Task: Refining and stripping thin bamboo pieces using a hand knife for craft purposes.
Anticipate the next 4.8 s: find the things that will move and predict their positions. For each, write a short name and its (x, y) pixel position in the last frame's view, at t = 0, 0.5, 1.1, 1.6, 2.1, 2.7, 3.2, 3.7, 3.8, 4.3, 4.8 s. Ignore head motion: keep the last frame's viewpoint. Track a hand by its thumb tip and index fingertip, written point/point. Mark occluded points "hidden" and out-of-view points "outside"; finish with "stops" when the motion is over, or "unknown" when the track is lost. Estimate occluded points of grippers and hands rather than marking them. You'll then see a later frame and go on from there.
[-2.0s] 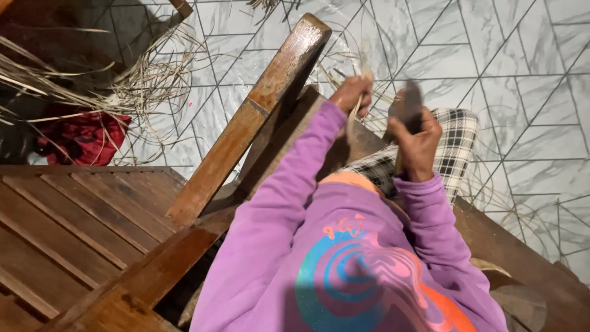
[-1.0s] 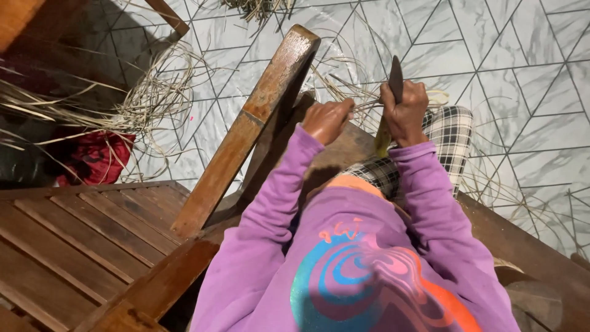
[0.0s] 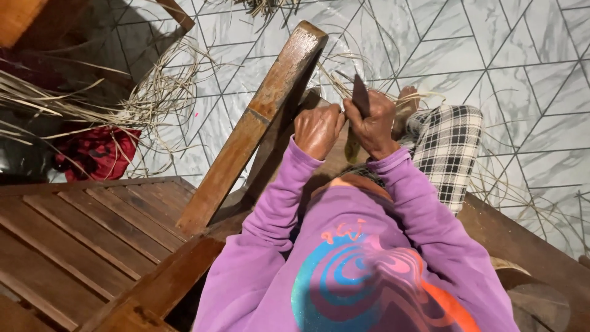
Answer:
knife with yellow-green handle: (357, 115) (359, 99) (382, 92) (382, 105) (369, 111) (370, 106) (394, 109) (387, 101) (366, 115) (351, 106) (381, 108)
small bunch of thin bamboo strips: (345, 105) (341, 104) (307, 108) (272, 98) (343, 95) (336, 119) (270, 147) (328, 108) (337, 108) (320, 111) (274, 136)
left hand: (343, 116)/(334, 119) (331, 108)/(332, 131) (237, 131)/(241, 161) (25, 156)/(44, 149) (355, 105)/(348, 111) (345, 126)/(339, 137) (244, 154)/(245, 170) (338, 117)/(328, 124) (343, 120)/(332, 127) (332, 114)/(332, 130) (263, 135)/(269, 151)
right hand: (345, 101)/(355, 116) (344, 75)/(349, 96) (383, 60)/(383, 71) (381, 75)/(387, 90) (354, 90)/(363, 108) (355, 84)/(363, 102) (392, 81)/(392, 98) (380, 80)/(373, 85) (356, 92)/(344, 98) (337, 87)/(343, 105) (379, 82)/(394, 99)

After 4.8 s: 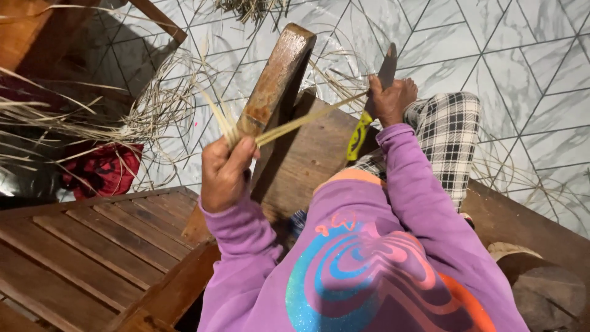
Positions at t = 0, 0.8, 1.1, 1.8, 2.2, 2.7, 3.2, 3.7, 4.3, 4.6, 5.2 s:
knife with yellow-green handle: (373, 101) (351, 113) (356, 110) (380, 101) (375, 97) (336, 116) (365, 95) (348, 110) (353, 111) (352, 111) (346, 110)
small bunch of thin bamboo strips: (267, 137) (330, 102) (325, 119) (282, 127) (319, 113) (318, 112) (303, 117) (320, 111) (322, 111) (323, 111) (322, 116)
left hand: (253, 137)/(261, 153) (337, 113)/(329, 122) (337, 122)/(337, 138) (286, 126)/(296, 137) (324, 120)/(319, 128) (325, 119)/(318, 133) (306, 122)/(308, 139) (326, 116)/(318, 132) (327, 113)/(320, 131) (328, 116)/(321, 134) (327, 119)/(318, 137)
right hand: (369, 75)/(386, 91) (333, 93)/(351, 109) (336, 88)/(348, 107) (374, 78)/(371, 89) (368, 76)/(361, 81) (324, 103)/(331, 122) (359, 76)/(350, 83) (335, 98)/(321, 103) (344, 95)/(325, 102) (344, 94)/(325, 106) (334, 95)/(322, 110)

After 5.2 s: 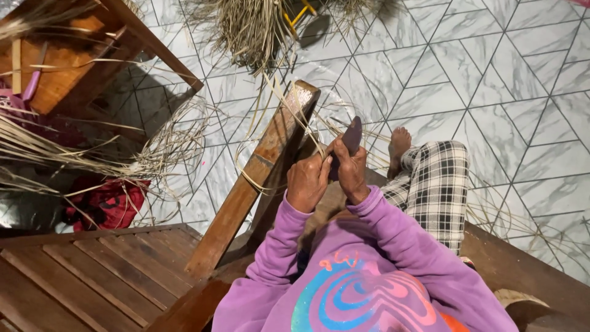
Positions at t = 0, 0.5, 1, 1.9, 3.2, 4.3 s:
knife with yellow-green handle: (345, 150) (340, 157) (346, 152) (335, 159) (354, 150) (349, 153)
small bunch of thin bamboo strips: (324, 155) (321, 154) (320, 152) (317, 157) (291, 168) (327, 149)
left hand: (328, 158)/(320, 173) (325, 160)/(320, 172) (325, 157)/(320, 171) (323, 159)/(319, 175) (300, 166)/(303, 183) (333, 160)/(325, 168)
right hand: (334, 137)/(324, 150) (325, 143)/(335, 160) (335, 142)/(325, 148) (327, 145)/(327, 162) (343, 126)/(346, 143) (326, 141)/(345, 155)

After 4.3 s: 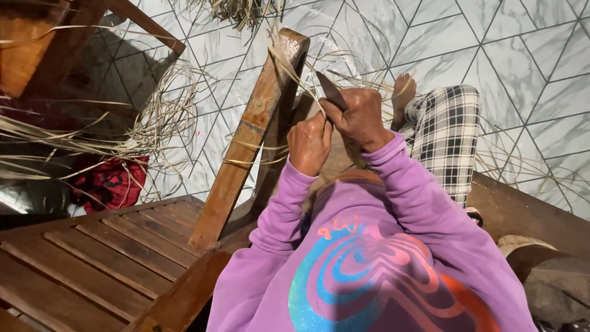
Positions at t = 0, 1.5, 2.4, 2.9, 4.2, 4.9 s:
knife with yellow-green handle: (347, 113) (342, 131) (351, 85) (398, 92) (352, 105) (534, 35)
small bunch of thin bamboo strips: (322, 109) (314, 122) (324, 131) (275, 159) (338, 111) (380, 66)
left hand: (330, 122)/(322, 131) (326, 117)/(334, 130) (325, 127)/(329, 136) (280, 154)/(292, 177) (340, 119)/(341, 127) (260, 110)/(261, 105)
right hand: (319, 100)/(342, 115) (336, 143)/(317, 118) (333, 70)/(340, 88) (408, 63)/(402, 81) (337, 86)/(340, 97) (514, 6)/(513, 4)

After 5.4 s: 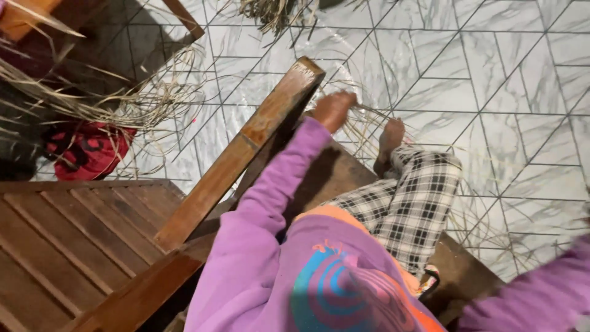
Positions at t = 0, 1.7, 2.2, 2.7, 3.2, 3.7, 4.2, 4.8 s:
knife with yellow-green handle: hidden (463, 171) (460, 171) (536, 180) (440, 177) (400, 166) (372, 165) (346, 146)
left hand: (353, 105)/(359, 109) (336, 120)/(334, 113) (339, 98)/(337, 100) (378, 140)/(384, 142) (390, 149)/(398, 160) (380, 156)/(388, 165) (351, 159)/(361, 159) (352, 147)/(345, 134)

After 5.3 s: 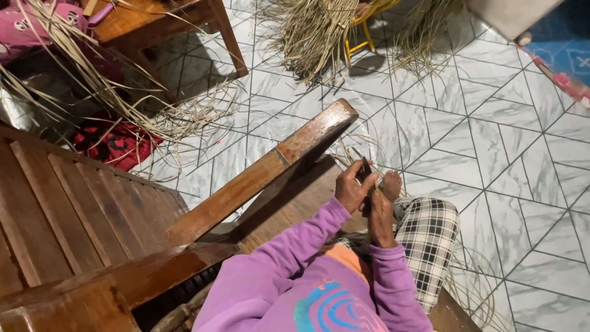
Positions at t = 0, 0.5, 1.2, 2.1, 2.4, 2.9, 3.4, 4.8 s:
knife with yellow-green handle: (370, 180) (371, 187) (360, 182) (417, 114) (437, 91) (390, 51) (327, 44) (382, 36)
left hand: (377, 175)/(372, 164) (372, 168)/(376, 163) (355, 138)/(350, 137) (371, 92)/(357, 92) (372, 89)/(363, 85) (351, 81)/(341, 79) (345, 37)/(338, 35) (360, 20)/(356, 20)
right hand: (378, 192)/(362, 190) (371, 191)/(364, 190) (357, 196)/(356, 186) (417, 116)/(415, 113) (435, 93)/(430, 84) (384, 50)/(378, 49) (323, 42)/(316, 36) (374, 33)/(372, 32)

